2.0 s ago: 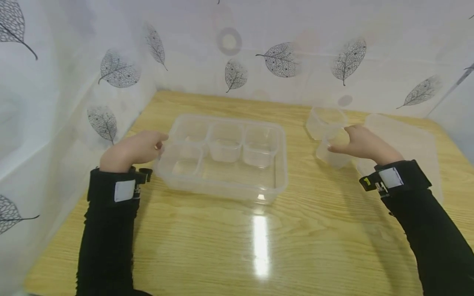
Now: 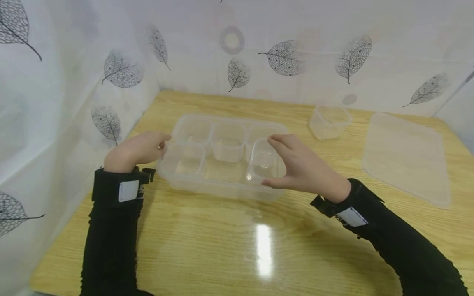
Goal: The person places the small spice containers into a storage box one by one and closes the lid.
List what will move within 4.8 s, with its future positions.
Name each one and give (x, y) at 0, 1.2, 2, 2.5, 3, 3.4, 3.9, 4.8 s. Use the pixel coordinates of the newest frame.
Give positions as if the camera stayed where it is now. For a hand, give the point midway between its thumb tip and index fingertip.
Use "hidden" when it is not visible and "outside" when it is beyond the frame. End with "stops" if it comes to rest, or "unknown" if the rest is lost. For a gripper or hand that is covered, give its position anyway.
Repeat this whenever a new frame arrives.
small clear plastic container: (266, 162) (263, 171) (263, 172) (261, 172) (246, 168) (229, 166) (224, 166) (223, 166)
right hand: (266, 161) (258, 167) (278, 170) (273, 172) (257, 171) (242, 171) (236, 171) (307, 113)

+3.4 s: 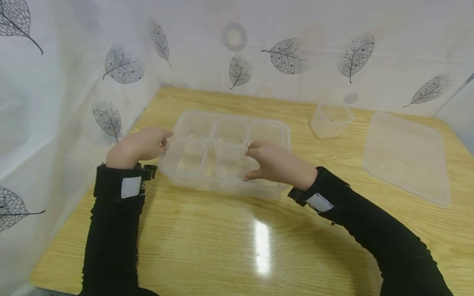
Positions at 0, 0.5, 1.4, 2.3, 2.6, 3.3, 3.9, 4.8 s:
small clear plastic container: (332, 121) (332, 121) (332, 121) (331, 122) (328, 123) (302, 131) (273, 160) (267, 166)
right hand: (245, 169) (238, 169) (309, 112) (333, 121) (335, 111) (307, 131) (282, 161) (273, 166)

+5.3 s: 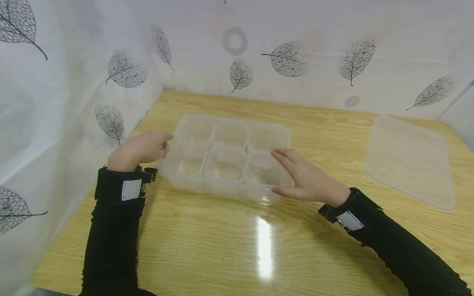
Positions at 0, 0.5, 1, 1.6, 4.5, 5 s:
right hand: (272, 170) (271, 170) (275, 167) (279, 162) unknown

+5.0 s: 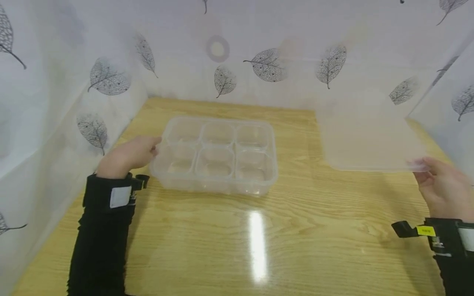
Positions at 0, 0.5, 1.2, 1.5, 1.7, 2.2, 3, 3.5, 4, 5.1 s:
translucent rectangular box lid: hidden (297, 133) (258, 164) (258, 164) (255, 154) (248, 134) (228, 140) (226, 145) stops
left hand: (160, 144) (161, 120) (177, 125) (178, 131) (175, 128) (165, 120) (156, 138) (152, 144) (151, 149) (155, 146)

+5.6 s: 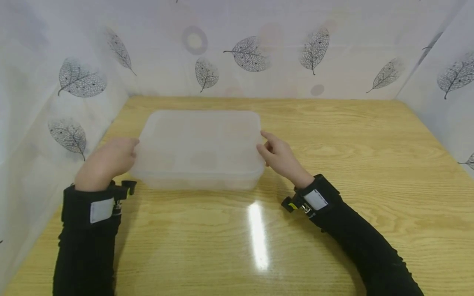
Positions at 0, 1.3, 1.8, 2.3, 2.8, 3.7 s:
left hand: (135, 146) (140, 146) (149, 127) stops
right hand: (258, 138) (261, 134) (254, 125) unknown

